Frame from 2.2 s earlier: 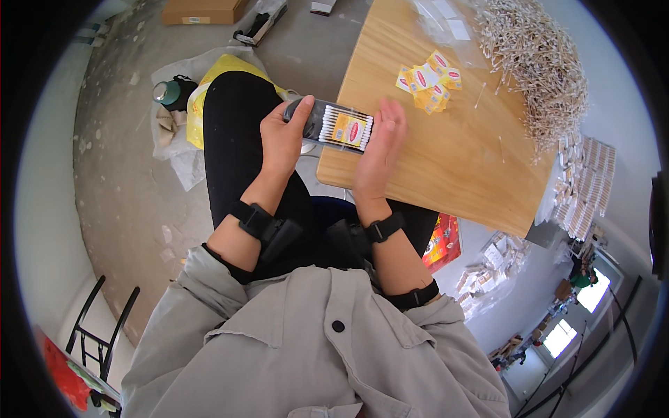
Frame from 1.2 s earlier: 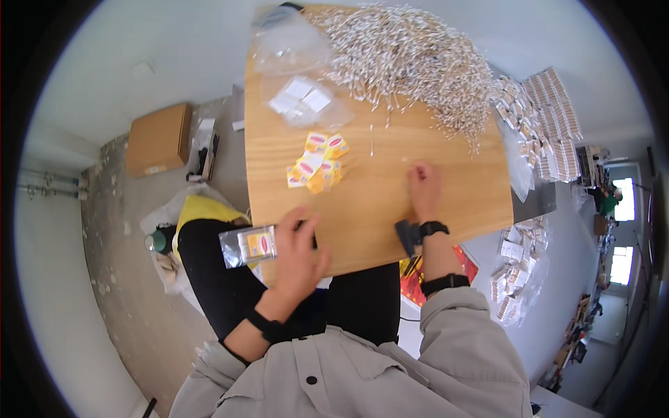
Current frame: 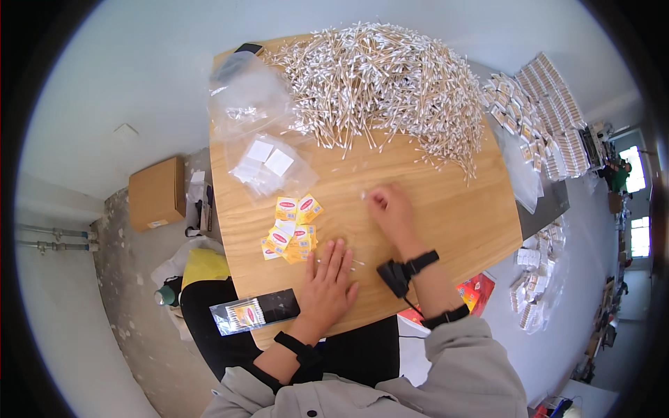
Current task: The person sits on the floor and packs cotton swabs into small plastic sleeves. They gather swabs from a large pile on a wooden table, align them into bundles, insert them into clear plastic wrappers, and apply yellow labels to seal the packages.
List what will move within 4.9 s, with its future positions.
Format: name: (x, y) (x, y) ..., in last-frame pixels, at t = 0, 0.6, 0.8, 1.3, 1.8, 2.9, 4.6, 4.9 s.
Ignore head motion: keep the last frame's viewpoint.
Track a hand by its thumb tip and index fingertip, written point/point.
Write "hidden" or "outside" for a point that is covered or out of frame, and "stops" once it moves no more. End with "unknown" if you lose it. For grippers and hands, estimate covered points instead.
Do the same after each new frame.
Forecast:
pile of yellow labels: (292, 228) (292, 228) (289, 233) (299, 224) (299, 224) (299, 224) (283, 227) (260, 240)
left hand: (356, 284)/(348, 250) (356, 283)/(348, 252) (357, 283)/(350, 252) (357, 281)/(354, 251) (354, 283)/(352, 256) (356, 290)/(340, 258) (330, 250)/(309, 210) (318, 257)/(292, 220)
right hand: (369, 200)/(373, 198) (308, 218)/(303, 210) (307, 220)/(299, 217) (342, 227)/(339, 224) (364, 229)/(363, 223) (379, 249)/(382, 245) (395, 229)/(386, 223) (405, 230)/(396, 217)

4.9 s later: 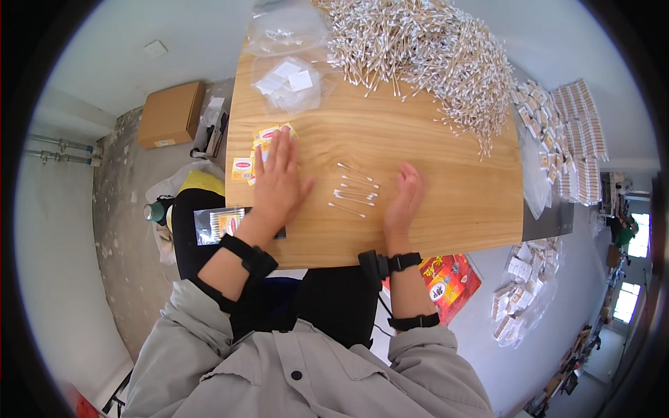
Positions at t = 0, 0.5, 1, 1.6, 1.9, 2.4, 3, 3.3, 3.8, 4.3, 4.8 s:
bundle of cotton swabs: (354, 191) (354, 197) (349, 196) (347, 208) stops
left hand: (317, 185)/(300, 140) (352, 233)/(346, 179) (344, 222)/(340, 180) (350, 232)/(341, 191) (351, 234)/(341, 195) (351, 235)/(343, 195) (353, 231)/(343, 191) (348, 233)/(343, 199) (352, 234)/(343, 194) stops
right hand: (410, 178)/(404, 166) (395, 185)/(386, 169) (391, 184)/(383, 168) (378, 164)/(375, 157) (357, 97)/(376, 87) (388, 112)/(391, 114) (370, 178)/(377, 167) (319, 180)/(319, 171) (325, 177)/(324, 168) (357, 162)/(359, 158) (370, 188)/(371, 181)

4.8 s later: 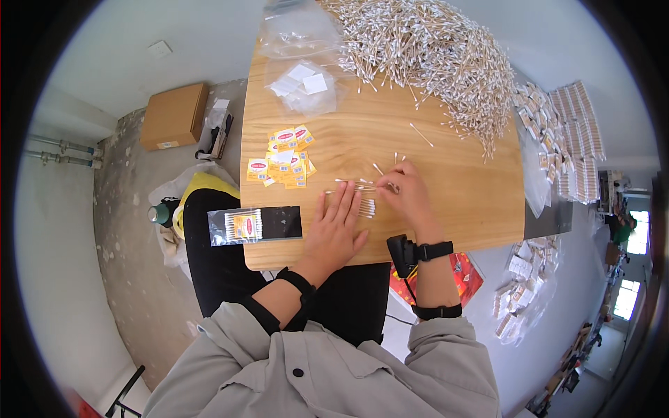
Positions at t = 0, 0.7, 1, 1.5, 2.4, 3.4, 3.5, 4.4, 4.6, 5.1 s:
right hand: (381, 189)/(382, 182) (386, 196)/(386, 188) (386, 198)/(390, 194) (391, 183)/(395, 179) (389, 182)/(387, 177) (400, 189)/(387, 172) (396, 188)/(383, 169) (374, 185)/(380, 176) (366, 185)/(370, 179) (371, 184)/(372, 176)

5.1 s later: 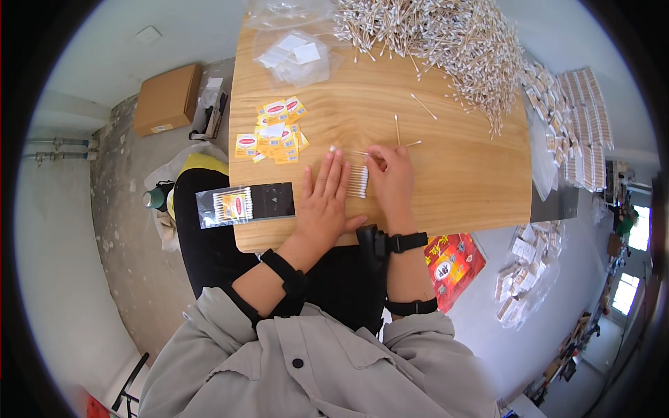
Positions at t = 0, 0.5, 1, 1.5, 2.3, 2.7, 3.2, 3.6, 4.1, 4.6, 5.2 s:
clear plastic sleeve with swabs and yellow label: (227, 206) (227, 206) (227, 206) (227, 206) (227, 206) (227, 206) (227, 206) (245, 201) (248, 200) stops
bundle of cotton swabs: (351, 181) (333, 186) (286, 199) (289, 198) (293, 197) (291, 196) (282, 196) (281, 197) (284, 197) (269, 199) (268, 198)
left hand: (364, 218)/(344, 161) (345, 220)/(326, 168) (308, 235)/(277, 185) (314, 234)/(279, 181) (316, 234)/(282, 183) (316, 241)/(285, 191) (241, 214)/(205, 184) (221, 189)/(230, 190) stops
right hand: (370, 158)/(371, 150) (353, 171)/(347, 153) (313, 181)/(304, 163) (312, 173)/(315, 156) (313, 177)/(315, 151) (307, 175)/(305, 150) (305, 168)/(300, 147) (303, 166)/(299, 147) (308, 170)/(301, 147) (284, 170)/(279, 147) (287, 182)/(292, 162)

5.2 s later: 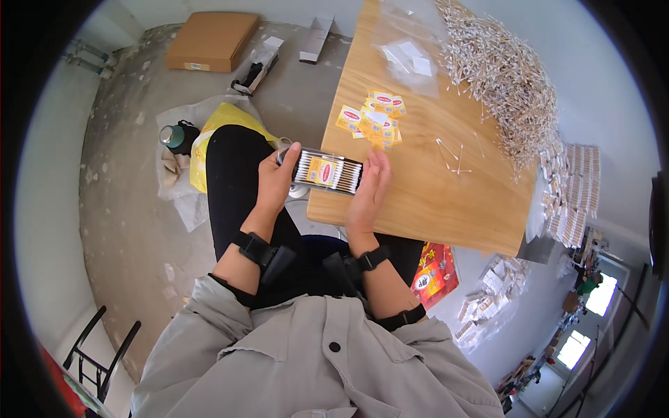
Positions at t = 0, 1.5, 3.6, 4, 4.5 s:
bundle of cotton swabs: hidden (451, 155) (420, 182) stops
left hand: (296, 146)/(303, 154) (326, 172)/(319, 144) (412, 207)/(422, 171) stops
right hand: (376, 167)/(378, 151) (431, 161)/(449, 153) (448, 155)/(451, 147) (471, 112)/(481, 114) (451, 143)/(454, 142)

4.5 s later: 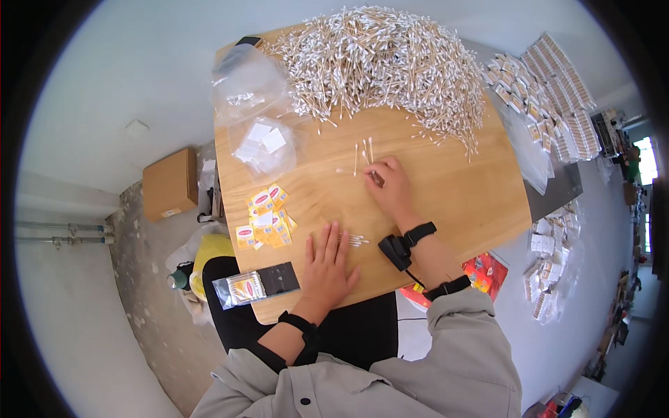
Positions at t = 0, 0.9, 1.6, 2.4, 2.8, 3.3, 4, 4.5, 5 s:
right hand: (367, 176)/(369, 173) (374, 203)/(368, 192) (362, 189)/(363, 183) (370, 211)/(369, 201) (364, 202)/(365, 198) (366, 208)/(363, 204) (394, 215)/(380, 200) (384, 221)/(368, 205) (375, 223)/(360, 207)

